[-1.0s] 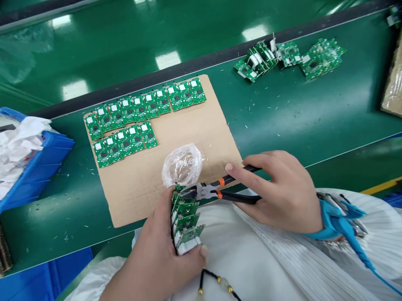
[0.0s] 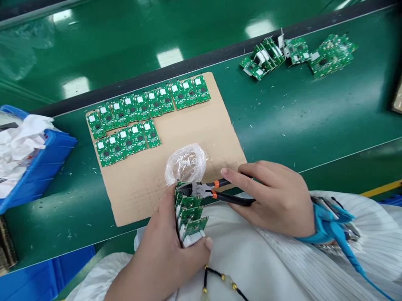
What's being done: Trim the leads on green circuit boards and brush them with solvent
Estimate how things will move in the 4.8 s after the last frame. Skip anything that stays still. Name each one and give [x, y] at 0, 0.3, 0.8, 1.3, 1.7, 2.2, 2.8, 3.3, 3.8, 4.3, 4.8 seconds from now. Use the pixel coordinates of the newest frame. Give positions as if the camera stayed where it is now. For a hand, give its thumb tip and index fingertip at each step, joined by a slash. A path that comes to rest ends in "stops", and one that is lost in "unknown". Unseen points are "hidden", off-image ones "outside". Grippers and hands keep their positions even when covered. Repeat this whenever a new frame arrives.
black and orange cutting pliers: [214, 191] [214, 191] [222, 187] [222, 181] [219, 182] [213, 181] [210, 182] [210, 183] [229, 172] [265, 131] [257, 188]
stack of green circuit boards: [190, 215] [192, 216] [190, 219] [190, 221] [191, 222] [191, 219] [191, 216] [192, 211] [189, 212] [195, 224] [201, 230]
left hand: [202, 230]/[185, 185] [203, 229]/[195, 186] [200, 238]/[188, 188] [202, 241]/[186, 188] [204, 242]/[181, 187] [203, 237]/[183, 182] [203, 233]/[186, 184] [203, 231]/[196, 186] [202, 232]/[191, 185] [200, 239]/[182, 184] [204, 241]/[185, 185]
right hand: [229, 188]/[221, 172] [230, 192]/[222, 175] [235, 187]/[229, 165] [239, 180]/[230, 160] [240, 177]/[226, 160] [227, 178]/[222, 162] [224, 181]/[219, 165] [225, 185]/[219, 169] [240, 181]/[234, 153] [262, 145]/[273, 122] [256, 183]/[265, 160]

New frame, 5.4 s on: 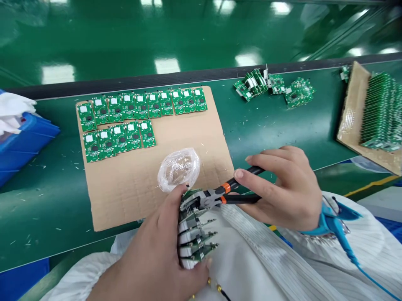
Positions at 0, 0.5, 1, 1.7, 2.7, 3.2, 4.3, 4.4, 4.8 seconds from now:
black and orange cutting pliers: [222, 195] [216, 190] [213, 187] [253, 144] [257, 144] [250, 139] [253, 146] stops
stack of green circuit boards: [193, 230] [194, 220] [196, 215] [193, 220] [191, 219] [187, 213] [162, 207] [160, 211] [149, 198]
left hand: [197, 243]/[180, 185] [204, 239]/[183, 183] [206, 234]/[195, 194] [199, 239]/[184, 185] [191, 224]/[180, 180] [185, 218]/[178, 177] [181, 218]/[164, 174] [172, 214]/[165, 178] [161, 205]/[154, 172]
right hand: [231, 187]/[225, 174] [226, 186]/[221, 173] [226, 189]/[220, 174] [252, 161]/[261, 135] [252, 159]/[257, 140] [245, 153]/[257, 133] [162, 233]/[167, 212] [162, 245]/[165, 215] [153, 237]/[164, 216]

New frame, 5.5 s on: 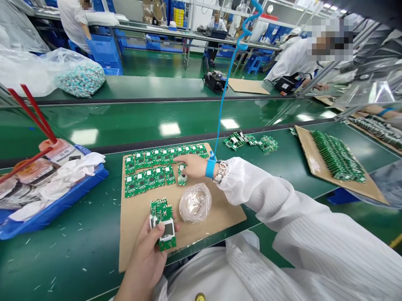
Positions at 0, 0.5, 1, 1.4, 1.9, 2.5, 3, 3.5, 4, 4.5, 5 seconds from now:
stack of green circuit boards: [163, 224] [166, 223] [167, 216] [164, 204] [163, 202] [167, 204] [168, 207] [167, 199] [167, 204] [168, 206] [175, 196]
green circuit board: hidden hidden hidden [176, 206] [191, 181] [189, 168] [186, 171] stops
green circuit board: hidden hidden hidden hidden hidden hidden hidden [179, 197] [197, 180] [197, 169] [195, 168]
left hand: [166, 218]/[166, 212] [170, 215]/[167, 211] [177, 210]/[169, 204] [184, 207]/[164, 190] [177, 199]/[165, 199] [181, 205]/[171, 204] [181, 206]/[173, 205] [181, 205]/[168, 190] [175, 195]/[169, 198] [178, 198]/[171, 203] [185, 198]/[168, 183]
right hand: [185, 172]/[172, 161] [186, 172]/[177, 168] [181, 183]/[178, 181] [174, 210]/[168, 203] [192, 174]/[180, 166] [193, 169]/[184, 155] [193, 174]/[185, 162] [170, 210]/[168, 182] [195, 179]/[186, 166] [198, 166]/[196, 159] [181, 202]/[177, 183]

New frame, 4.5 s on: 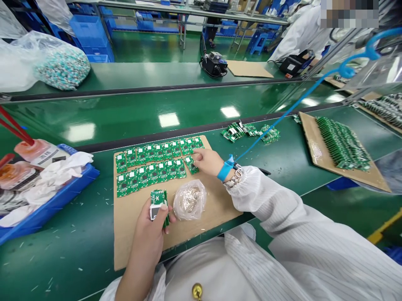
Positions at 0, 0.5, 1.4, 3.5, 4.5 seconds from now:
stack of green circuit boards: [159, 207] [167, 196] [178, 193] stops
green circuit board: hidden hidden [184, 197] [197, 163] [197, 163]
left hand: [169, 200]/[164, 203] [177, 199]/[160, 182] [191, 201]/[172, 179] [180, 196]/[172, 185] [180, 190]/[180, 187]
right hand: [193, 162]/[190, 154] [171, 204]/[168, 182] [174, 195]/[169, 185] [188, 184]/[184, 172] [207, 171]/[197, 160]

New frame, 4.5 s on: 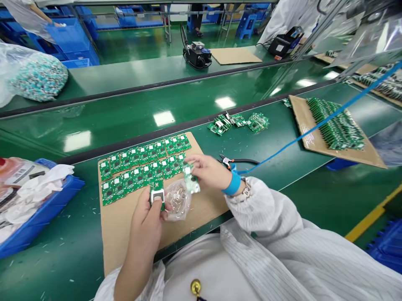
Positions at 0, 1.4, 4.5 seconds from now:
stack of green circuit boards: [158, 194] [127, 223] hidden
green circuit board: [192, 181] [193, 162] [190, 157]
left hand: [161, 194]/[163, 190] [126, 226]/[120, 222] unknown
right hand: [192, 169]/[182, 160] [196, 167]/[195, 165] unknown

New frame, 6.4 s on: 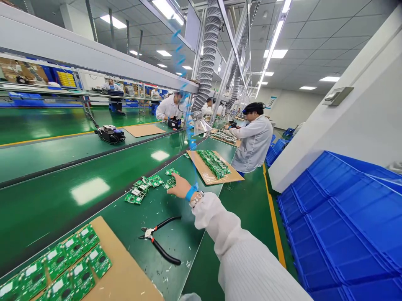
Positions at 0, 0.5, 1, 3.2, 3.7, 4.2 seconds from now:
black and orange cutting pliers: [156, 237] [156, 237] [156, 237] [155, 236] [155, 236] outside
bunch of green circuit boards: [171, 182] outside outside hidden hidden outside
right hand: [165, 187]/[167, 177] outside unknown

